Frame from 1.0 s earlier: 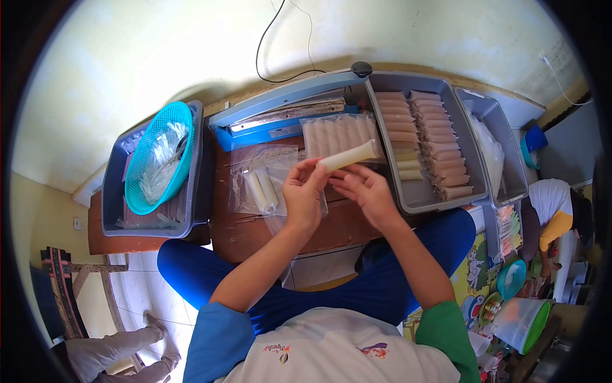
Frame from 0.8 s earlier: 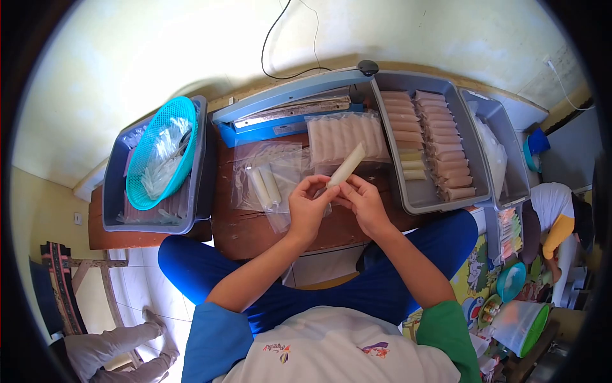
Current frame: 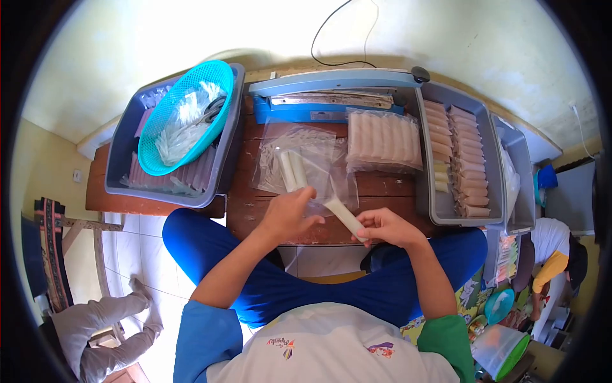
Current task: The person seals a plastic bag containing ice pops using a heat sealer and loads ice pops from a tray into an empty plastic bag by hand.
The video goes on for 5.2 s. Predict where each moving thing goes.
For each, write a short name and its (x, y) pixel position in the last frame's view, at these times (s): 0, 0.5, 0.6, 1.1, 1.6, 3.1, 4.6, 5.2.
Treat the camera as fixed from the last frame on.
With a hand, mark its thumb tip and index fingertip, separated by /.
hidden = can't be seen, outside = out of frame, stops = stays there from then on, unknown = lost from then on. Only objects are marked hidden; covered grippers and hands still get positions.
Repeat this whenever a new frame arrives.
pale yellow ice pop: (345, 217) (337, 221) (332, 213) (312, 173) (309, 168) stops
pale yellow ice pop: (441, 187) (441, 187) (441, 187) (441, 187) (441, 187) (441, 187) hidden (456, 173)
left hand: (320, 217)/(313, 199) (316, 211)/(320, 199) (315, 210)/(318, 199) (313, 208)/(314, 197) (312, 209)/(313, 197) (349, 220)/(349, 213) (438, 175)/(435, 177) (444, 174)/(447, 166)
right hand: (358, 231)/(352, 228) (344, 239)/(342, 237) (335, 232)/(333, 229) (316, 196)/(321, 188) (311, 182)/(316, 166) (364, 234)/(373, 208) (438, 182)/(436, 183) (454, 178)/(454, 170)

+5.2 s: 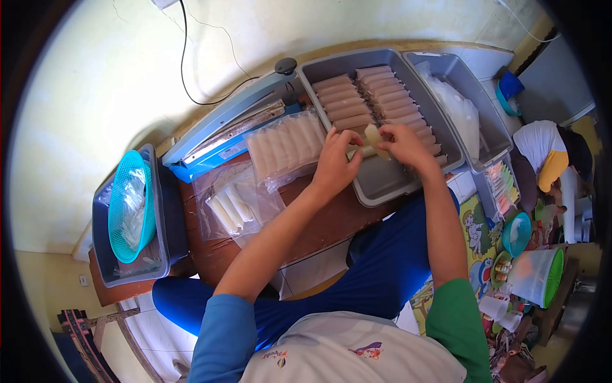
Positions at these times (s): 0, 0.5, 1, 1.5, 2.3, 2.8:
pale yellow ice pop: (376, 141) (353, 157) (293, 224) (291, 252) (279, 232) (258, 217)
left hand: (358, 151)/(357, 141) (348, 182)/(338, 164) (280, 237)/(275, 226) (267, 253)/(267, 252) (240, 242)/(245, 238) (262, 263)/(270, 249)
right hand: (380, 145)/(378, 136) (358, 164)/(351, 156) (316, 215)/(314, 208) (304, 263)/(301, 252) (288, 249)/(290, 240) (267, 232)/(267, 221)

